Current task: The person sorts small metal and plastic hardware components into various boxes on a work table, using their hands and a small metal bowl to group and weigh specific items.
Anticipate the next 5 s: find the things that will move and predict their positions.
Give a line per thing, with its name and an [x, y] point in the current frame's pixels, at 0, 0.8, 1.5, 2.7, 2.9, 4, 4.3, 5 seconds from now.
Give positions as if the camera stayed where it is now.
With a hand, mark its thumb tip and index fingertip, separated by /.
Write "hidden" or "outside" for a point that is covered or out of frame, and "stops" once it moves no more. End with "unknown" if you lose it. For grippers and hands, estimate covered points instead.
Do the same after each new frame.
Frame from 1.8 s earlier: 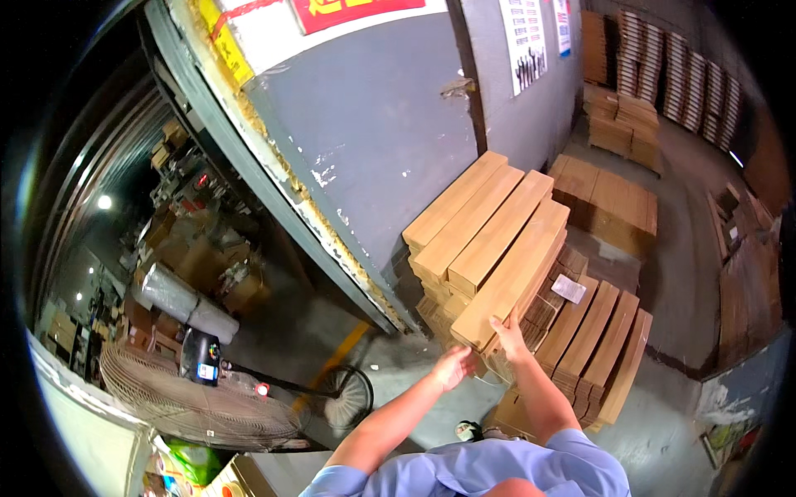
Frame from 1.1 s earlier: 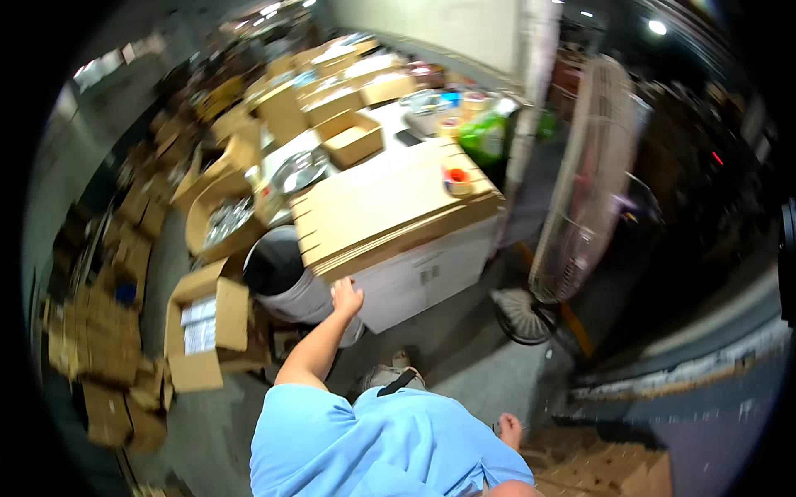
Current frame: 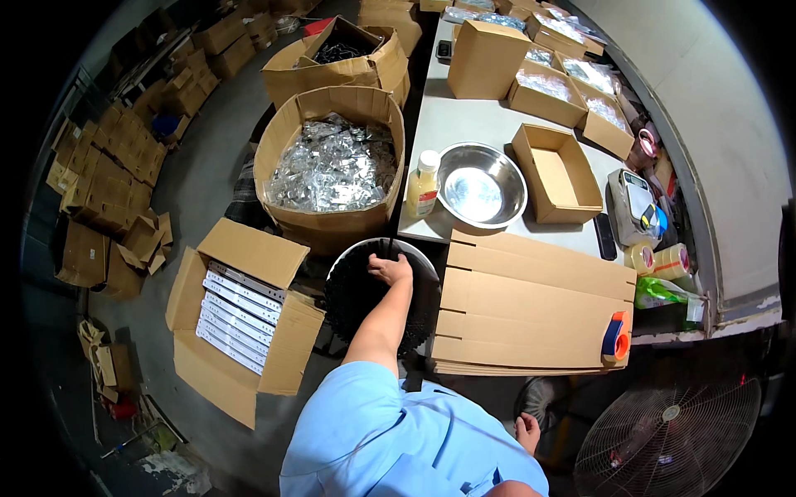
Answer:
bunch of black rods: hidden hidden [383, 251] [332, 341] [343, 326] [524, 310] [537, 300] [543, 298]
white metal drawer slides: [244, 292] [244, 292] [244, 292] [244, 292] [244, 292] [449, 281] [510, 289] [512, 282]
left hand: [399, 256]/[372, 255] [408, 256]/[398, 255] [386, 249]/[372, 249] [244, 344]/[314, 352] [242, 303]/[280, 283] [398, 315]/[389, 290] [486, 301]/[498, 285] [494, 287]/[500, 277]

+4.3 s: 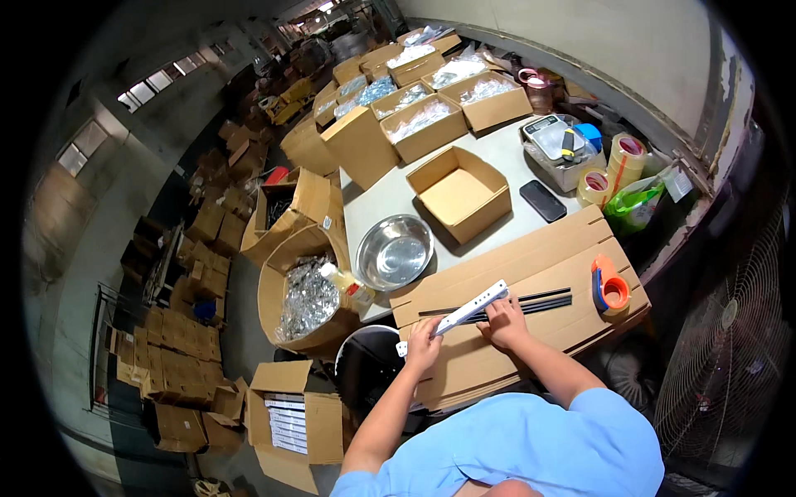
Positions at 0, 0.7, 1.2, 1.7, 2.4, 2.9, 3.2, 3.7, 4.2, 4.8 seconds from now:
bunch of black rods: [498, 309] [503, 303] [496, 303] [516, 293] stops
white metal drawer slides: [455, 318] [469, 307] stops
left hand: [437, 339]/[439, 321] [455, 321]/[455, 310] [466, 319]/[463, 302] [417, 375]/[417, 360] outside outside outside [232, 449]/[235, 449] [241, 405]/[244, 404] [176, 268]/[181, 265]
right hand: [480, 325]/[489, 306] [532, 305]/[536, 285] [529, 297]/[533, 268] [511, 330]/[509, 309] [315, 475]/[303, 472] [281, 449]/[257, 434] [252, 445]/[242, 434] [243, 429]/[247, 424] [227, 351]/[230, 349] [238, 299]/[243, 296]

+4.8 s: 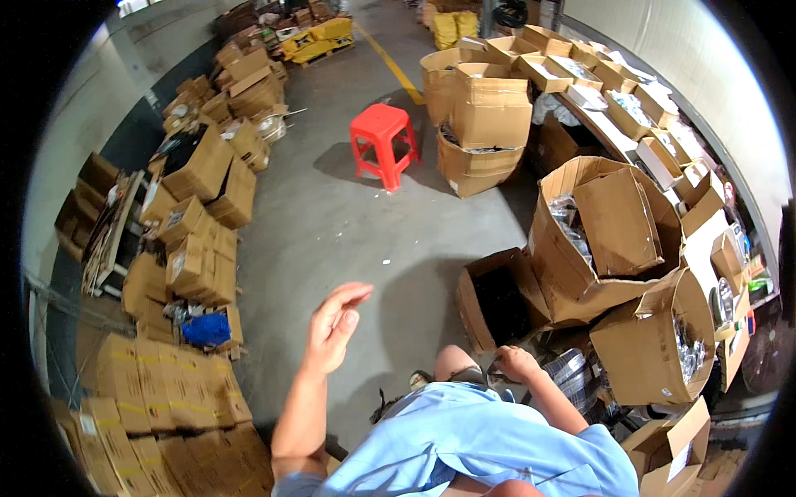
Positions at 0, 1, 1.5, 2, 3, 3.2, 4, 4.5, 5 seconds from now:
clear packets of small hardware: hidden hidden hidden hidden [690, 205] [695, 194] hidden hidden [688, 160]
left hand: [350, 322]/[365, 303] [430, 36]/[439, 31] [536, 112]/[543, 114] [586, 107]/[590, 108] [623, 123]/[627, 122] [623, 123]/[627, 122] [611, 127]/[615, 127] [612, 125]/[620, 127] [625, 121]/[627, 120]
right hand: [496, 365]/[498, 356] [484, 167]/[487, 166] [564, 154]/[568, 156] [642, 143]/[645, 145] [689, 200]/[688, 205] [698, 192]/[698, 194] [692, 186]/[694, 189] [699, 164]/[699, 168] [686, 154]/[686, 155]

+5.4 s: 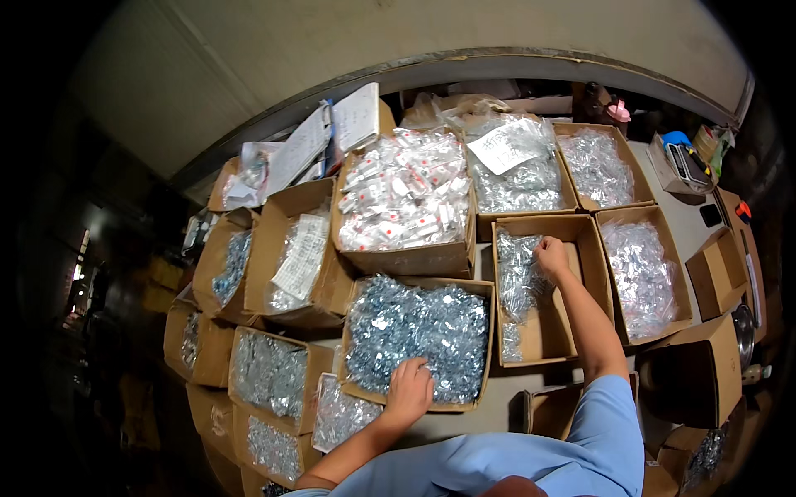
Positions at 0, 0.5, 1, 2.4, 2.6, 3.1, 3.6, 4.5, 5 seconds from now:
clear packets of small hardware: [544, 262] [578, 405] [577, 414] [561, 427] stops
packet of white plastic parts: hidden hidden [368, 223] [590, 423] hidden hidden hidden hidden hidden
clear packets of screws: hidden hidden hidden hidden hidden [273, 329] [285, 400] [297, 387] [268, 392]
left hand: [433, 381]/[428, 371] [391, 256]/[380, 247] [379, 239]/[376, 237] [322, 251]/[321, 244] [331, 287]/[334, 273] [271, 332]/[267, 315] [294, 399]/[287, 394] [308, 398]/[302, 386] [267, 387]/[268, 386]
right hand: [535, 246]/[541, 251] [573, 388]/[581, 392] [565, 416]/[584, 396] [606, 418]/[603, 408] [598, 421]/[604, 411] [401, 434]/[399, 423] [353, 412]/[359, 410] [306, 448]/[307, 444] [277, 436]/[283, 432]

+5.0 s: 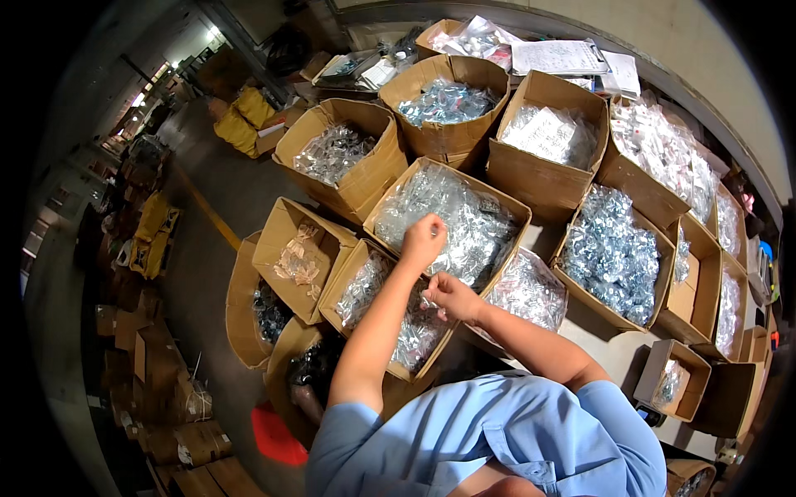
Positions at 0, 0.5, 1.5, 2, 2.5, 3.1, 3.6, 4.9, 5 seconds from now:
clear packets of screws: [435, 237] [543, 327] hidden hidden hidden hidden hidden hidden hidden
small packet of silver fittings: [429, 301] [554, 329] hidden hidden hidden hidden hidden hidden hidden
packet of wooden dowels: hidden hidden hidden hidden [349, 146] [382, 142] [374, 176] [661, 382] [661, 382]
packet of bluish metal fittings: hidden hidden hidden hidden [471, 116] [477, 95] [578, 308] [663, 393] [663, 393]
left hand: [440, 231]/[438, 231] [554, 311]/[556, 312] [377, 241]/[362, 234] [336, 280]/[337, 277] [338, 134]/[341, 126] [376, 131]/[376, 132] [366, 154]/[369, 154] [589, 377]/[600, 362] [590, 377]/[600, 363]
right hand: [421, 293]/[429, 291] [573, 304]/[554, 305] [642, 281]/[648, 268] [459, 125]/[458, 114] [469, 128]/[474, 118] [472, 90]/[473, 88] [591, 298]/[589, 296] [697, 418]/[693, 417] [700, 414]/[695, 413]

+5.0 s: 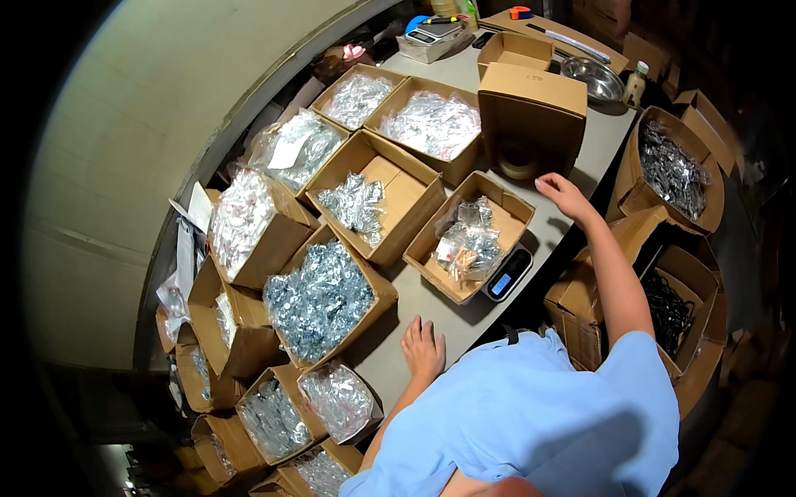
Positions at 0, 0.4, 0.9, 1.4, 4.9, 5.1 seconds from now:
right hand: [537, 185]/[539, 186] [517, 156]/[519, 166] [537, 183]/[534, 198] [543, 194]/[542, 204] [543, 193]/[566, 186] [543, 194]/[564, 188]

